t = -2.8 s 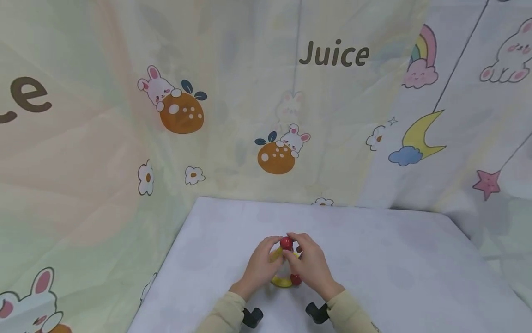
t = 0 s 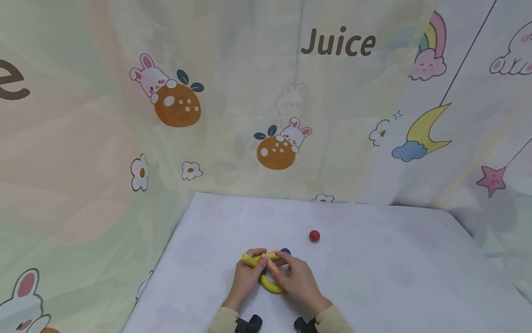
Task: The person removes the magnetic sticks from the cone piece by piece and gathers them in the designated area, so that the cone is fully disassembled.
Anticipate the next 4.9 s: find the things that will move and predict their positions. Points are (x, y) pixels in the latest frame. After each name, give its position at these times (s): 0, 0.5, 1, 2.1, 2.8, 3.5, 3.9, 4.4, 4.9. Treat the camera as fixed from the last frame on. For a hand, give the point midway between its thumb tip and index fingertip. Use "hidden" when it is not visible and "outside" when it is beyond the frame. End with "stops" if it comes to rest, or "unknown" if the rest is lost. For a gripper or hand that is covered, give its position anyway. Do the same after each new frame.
red magnetic ball: (288, 279) (284, 271) (284, 270) (273, 266) (272, 266) (269, 268) stops
blue magnetic ball: (263, 271) (257, 262) (257, 260) (247, 255) (245, 254) (244, 255) (244, 254) (245, 255) (249, 254)
blue magnetic ball: (285, 252) (277, 244) (278, 244) (271, 241) (270, 241) (269, 242) (270, 241) (270, 241) (277, 249)
straight peach magnetic stick: (274, 267) (301, 266) (302, 284) (293, 273) (325, 259) (351, 239) stops
straight yellow magnetic stick: (273, 255) (261, 250) (261, 249) (254, 244) (252, 244) (251, 245) (252, 244) (251, 244) (259, 246)
straight yellow magnetic stick: (251, 261) (238, 257) (235, 265) (226, 256) (225, 255) (224, 257) (225, 257) (225, 256) (232, 250)
curved yellow magnetic stick: (270, 287) (266, 273) (268, 270) (250, 257) (249, 256) (245, 260) (246, 260) stops
curved yellow magnetic stick: (292, 262) (288, 255) (287, 256) (278, 253) (277, 253) (276, 254) (276, 254) (276, 254) (281, 262)
left hand: (267, 255) (242, 245) (255, 251) (281, 273) (278, 271) (279, 273) stops
right hand: (277, 264) (300, 264) (300, 282) (303, 276) (336, 258) (365, 242) (364, 241) (368, 242) (338, 254)

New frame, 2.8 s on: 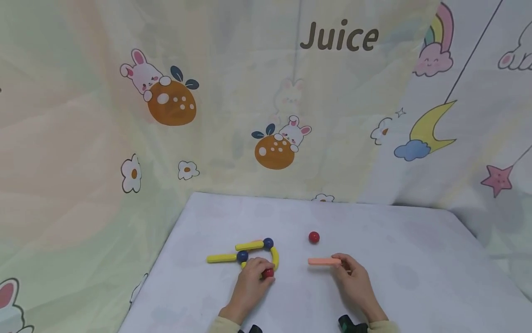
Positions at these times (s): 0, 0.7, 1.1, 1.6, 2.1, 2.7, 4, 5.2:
red magnetic ball: (269, 273) (267, 273) (268, 274) (268, 274) (266, 277) (270, 288) (234, 281) (230, 279)
blue magnetic ball: (243, 256) (242, 258) (242, 257) (242, 257) (247, 257) (256, 259) (248, 252) (245, 250)
blue magnetic ball: (268, 243) (268, 245) (268, 244) (268, 244) (276, 252) hidden (270, 274) (264, 274)
straight peach magnetic stick: (324, 262) (352, 241) stops
straight yellow magnetic stick: (249, 246) (249, 247) (249, 246) (248, 247) (256, 249) (266, 253) (290, 276) (349, 252)
straight yellow magnetic stick: (222, 258) (221, 260) (221, 260) (221, 259) (229, 253) (240, 249) (244, 235) (242, 234)
curved yellow magnetic stick: (244, 265) (243, 266) (243, 266) (243, 266) (246, 265) (252, 269) (237, 264) (233, 261)
curved yellow magnetic stick: (275, 256) (275, 257) (275, 258) (275, 258) (280, 266) (278, 287) hidden hidden
curved peach magnetic stick: (254, 242) (253, 243) (253, 243) (253, 243) hidden hidden (262, 257) (259, 256)
left hand: (276, 274) (277, 276) (277, 276) (277, 275) (281, 276) (285, 289) (276, 276) (272, 274)
right hand: (336, 260) (366, 244) (365, 243) (369, 244) (338, 256) (271, 254) (300, 279) (365, 256)

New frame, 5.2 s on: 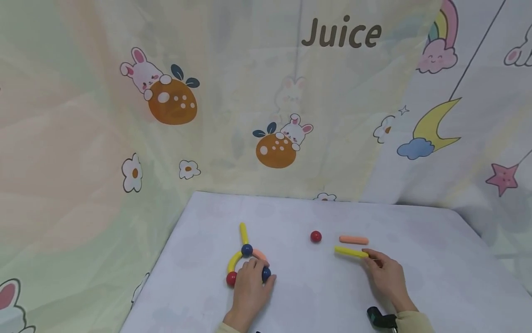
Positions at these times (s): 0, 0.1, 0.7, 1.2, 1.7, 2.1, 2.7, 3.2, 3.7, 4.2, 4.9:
red magnetic ball: (232, 278) (231, 278) (230, 275) (228, 275) (230, 274) (242, 270) (250, 249) (251, 247) (252, 247) (247, 246) (247, 246)
blue magnetic ball: (247, 250) (247, 251) (249, 250) (249, 250) (251, 249) (269, 254) (275, 265) (272, 267) (270, 272) (263, 270) (264, 270)
blue magnetic ball: (266, 274) (266, 274) (264, 274) (262, 275) (264, 278) (273, 287) hidden hidden (237, 274) (231, 272) (231, 272)
straight yellow magnetic stick: (244, 233) (245, 234) (248, 233) (249, 233) (250, 233) (275, 238) (294, 261) (293, 266) (291, 275) (302, 263) (351, 266)
curved yellow magnetic stick: (234, 261) (234, 261) (235, 258) (234, 258) (236, 257) (253, 256) (265, 251) (265, 252) (265, 254) (260, 252) (260, 252)
curved yellow magnetic stick: hidden hidden (234, 282) (232, 282) (235, 282) (245, 281) (242, 261) (240, 257) (239, 258) (234, 255) (234, 255)
curved peach magnetic stick: (260, 255) (260, 256) (263, 258) (262, 258) (264, 259) (278, 270) (268, 278) (264, 279) hidden hidden hidden
left hand: (274, 274) (273, 274) (271, 274) (268, 272) (270, 272) (280, 283) (267, 279) (263, 276) (277, 274) (269, 272) (269, 271)
right hand: (368, 256) (372, 256) (373, 253) (374, 253) (362, 264) (307, 267) (304, 259) (301, 268) (299, 278) (312, 268) (366, 267)

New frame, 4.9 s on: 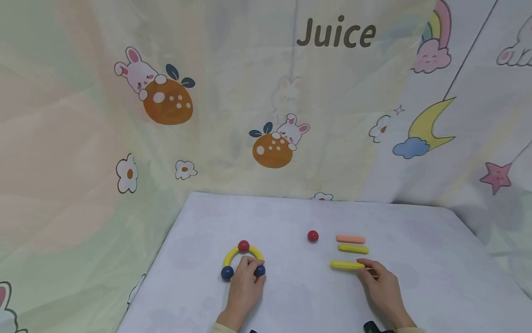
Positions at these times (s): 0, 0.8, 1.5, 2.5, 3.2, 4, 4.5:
red magnetic ball: (244, 246) (243, 247) (253, 247) (275, 249) (276, 256) hidden hidden
blue magnetic ball: (260, 270) (259, 271) (265, 271) (282, 279) (304, 274) (286, 282) (299, 263)
blue magnetic ball: (227, 273) (227, 273) (234, 270) hidden (248, 263) (216, 272) (215, 272)
curved yellow magnetic stick: (256, 253) (256, 253) (266, 255) (285, 261) (293, 259) (270, 275) (269, 274)
curved yellow magnetic stick: (230, 255) (230, 255) (239, 255) (260, 253) (261, 254) (231, 266) (229, 266)
curved peach magnetic stick: hidden hidden hidden (270, 282) (239, 269) (197, 281) (197, 280)
left hand: (265, 271) (266, 271) (271, 269) (278, 286) (243, 264) (271, 274) (271, 273)
right hand: (362, 266) (372, 262) (365, 267) (280, 281) (299, 274) (281, 283) (300, 264)

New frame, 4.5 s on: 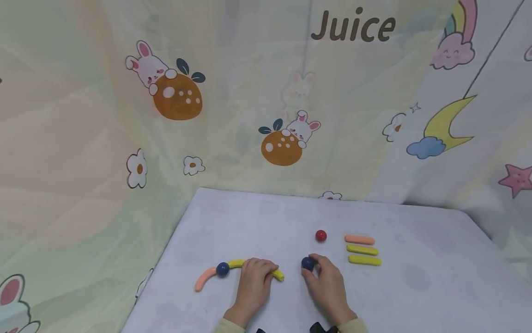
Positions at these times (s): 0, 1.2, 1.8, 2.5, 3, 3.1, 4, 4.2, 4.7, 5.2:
red magnetic ball: hidden hidden hidden (269, 269) (267, 269) (267, 269) (274, 273) (280, 276) (290, 277) (287, 279)
blue magnetic ball: (308, 264) (299, 236) stops
blue magnetic ball: (223, 269) (222, 270) (226, 269) (235, 270) (233, 271) (233, 271) (241, 272) (247, 272) (259, 271) (258, 274)
curved yellow magnetic stick: (277, 274) (275, 274) (275, 270) (288, 269) (325, 270) (332, 271) (334, 272) (340, 272) stops
curved yellow magnetic stick: (237, 264) (237, 264) (241, 263) hidden hidden hidden (250, 265) (257, 266) (274, 268) (271, 270)
curved peach magnetic stick: (205, 277) (203, 278) (208, 278) (219, 280) (216, 280) (217, 280) (223, 276) (229, 275) (228, 281) (227, 288)
left hand: (278, 273) (279, 274) (272, 268) (275, 270) (273, 269) (273, 269) (281, 273) (284, 274) (271, 268) (268, 272)
right hand: (308, 264) (302, 237) (290, 268) (299, 276) (337, 276) (344, 277) (334, 277) (299, 281) (287, 277) (286, 279)

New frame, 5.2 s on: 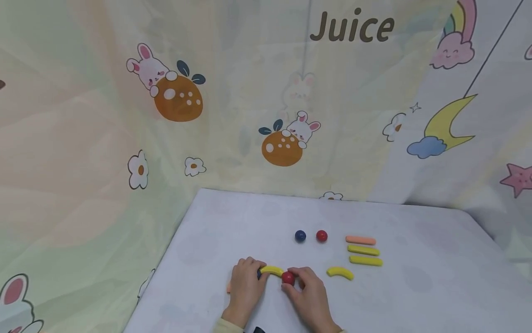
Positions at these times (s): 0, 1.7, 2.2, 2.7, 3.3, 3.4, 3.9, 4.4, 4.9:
red magnetic ball: (288, 278) (301, 247) stops
blue magnetic ball: (258, 274) (256, 272) (256, 273) (269, 277) (269, 275) stops
curved yellow magnetic stick: (272, 270) (268, 269) (270, 269) (285, 273) (290, 274) (294, 273) (332, 282) (342, 284) (342, 285)
left hand: (268, 272) (266, 271) (268, 271) (279, 278) (277, 278) stops
right hand: (287, 279) (304, 250) (298, 262) (295, 277) (300, 281) (303, 281) (342, 286) (354, 289) (356, 284)

